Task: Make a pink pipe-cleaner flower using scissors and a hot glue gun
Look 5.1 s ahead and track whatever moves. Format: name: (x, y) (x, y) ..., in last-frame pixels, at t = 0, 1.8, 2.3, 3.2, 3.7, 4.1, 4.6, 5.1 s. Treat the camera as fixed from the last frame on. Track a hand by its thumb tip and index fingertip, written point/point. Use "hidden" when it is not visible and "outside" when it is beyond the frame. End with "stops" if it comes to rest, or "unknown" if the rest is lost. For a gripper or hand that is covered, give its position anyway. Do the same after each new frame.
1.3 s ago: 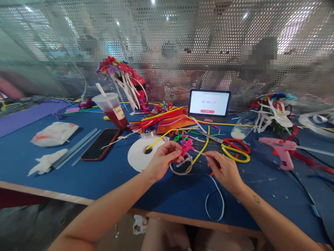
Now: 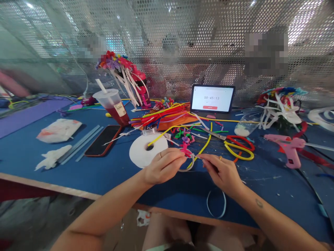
pink hot glue gun: (289, 146) hidden (229, 158) (227, 161) (229, 160) (231, 160) (233, 159) (229, 161)
thin white stem: (206, 159) (212, 167) stops
left hand: (181, 161)/(187, 161) (185, 152)/(187, 151) (184, 156)/(184, 156) (183, 156)/(183, 157) (182, 156)/(182, 157) (182, 155)/(182, 156) (181, 154)/(181, 156) (184, 157)/(184, 160)

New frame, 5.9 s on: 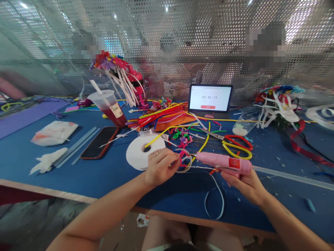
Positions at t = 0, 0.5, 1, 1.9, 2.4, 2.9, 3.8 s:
pink hot glue gun: (227, 164) (222, 166) (230, 161) (291, 146) (290, 149) stops
pink pipe-cleaner flower with white ribbon: (183, 154) (182, 154) (187, 160) (182, 149) stops
thin white stem: (210, 168) (210, 168) (210, 168) (210, 168) (210, 168) (185, 166) (184, 157)
left hand: (179, 156)/(179, 159) (178, 154)/(176, 156) (183, 164)/(184, 165) (179, 150)/(178, 149) (177, 149)/(177, 148) (175, 151)/(178, 151) (177, 159)/(181, 158)
right hand: (220, 173)/(217, 175) (217, 177)/(220, 184) (222, 171)/(223, 177) (281, 150)/(290, 164) (241, 175)/(241, 176) (193, 165)/(192, 165) (196, 156)/(192, 155)

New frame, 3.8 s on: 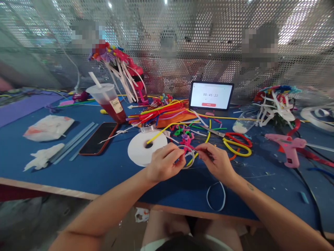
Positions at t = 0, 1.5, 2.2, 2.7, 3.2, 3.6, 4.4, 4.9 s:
pink pipe-cleaner flower with white ribbon: (187, 146) (188, 147) (189, 148) (189, 148) (190, 149) stops
thin white stem: (195, 151) (197, 153) (239, 178) (238, 178) (238, 176) (239, 173) stops
left hand: (181, 155)/(186, 154) (183, 156)/(187, 156) (184, 156)/(187, 157) (184, 158)/(186, 160) (185, 158)/(186, 161) (185, 158)/(186, 162) (187, 161)/(190, 159) (187, 159)/(187, 161)
right hand: (200, 152)/(195, 151) (197, 155)/(192, 148) (198, 155)/(190, 151) (197, 156)/(190, 153) (195, 159)/(192, 155) (195, 157)/(193, 157) (197, 159)/(193, 157) (197, 163)/(192, 157)

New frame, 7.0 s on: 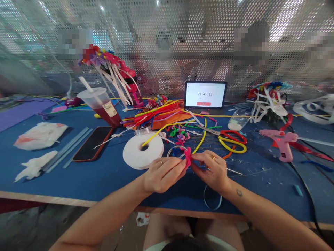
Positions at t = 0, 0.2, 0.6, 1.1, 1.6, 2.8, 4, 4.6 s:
thin white stem: (233, 172) (233, 171) (233, 170) (233, 170) (234, 170) (235, 167) stops
left hand: (184, 164)/(186, 164) (184, 165)/(185, 166) (185, 166)/(185, 169) (186, 168)/(186, 170) (186, 169)/(188, 171) (189, 169)/(190, 168) (195, 165)/(188, 166) (193, 163)/(188, 165)

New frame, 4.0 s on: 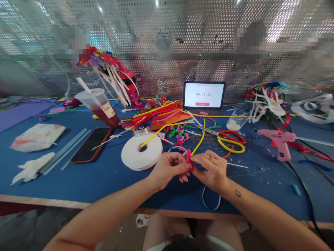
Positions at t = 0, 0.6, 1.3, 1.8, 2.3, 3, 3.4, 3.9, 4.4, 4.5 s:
pink pipe-cleaner flower with white ribbon: (188, 159) (188, 158) (189, 159) (188, 158) (193, 161) (191, 165) (190, 167) (188, 170) stops
left hand: (194, 165)/(186, 167) (191, 163)/(186, 165) (193, 164)/(187, 166) (194, 165)/(184, 166) (185, 153)/(184, 159) (187, 156)/(185, 157) stops

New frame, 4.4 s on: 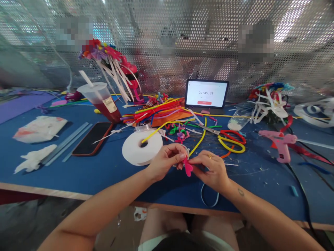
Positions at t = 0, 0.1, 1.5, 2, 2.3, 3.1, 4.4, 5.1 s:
pink pipe-cleaner flower with white ribbon: (187, 167) (187, 166) (190, 158) (190, 159) stops
thin white stem: (230, 165) (230, 165) (235, 163) (234, 162) (234, 163) (233, 163) (234, 161) (235, 160)
left hand: (188, 156)/(185, 157) (188, 155)/(185, 157) (193, 162)/(186, 164) (193, 163)/(187, 164) stops
right hand: (190, 164)/(188, 164) (189, 164)/(188, 164) (194, 159)/(193, 160) (194, 162)/(193, 160) (195, 160)/(193, 162) (195, 162)/(193, 162) (195, 160)/(192, 162) (195, 163)/(191, 167)

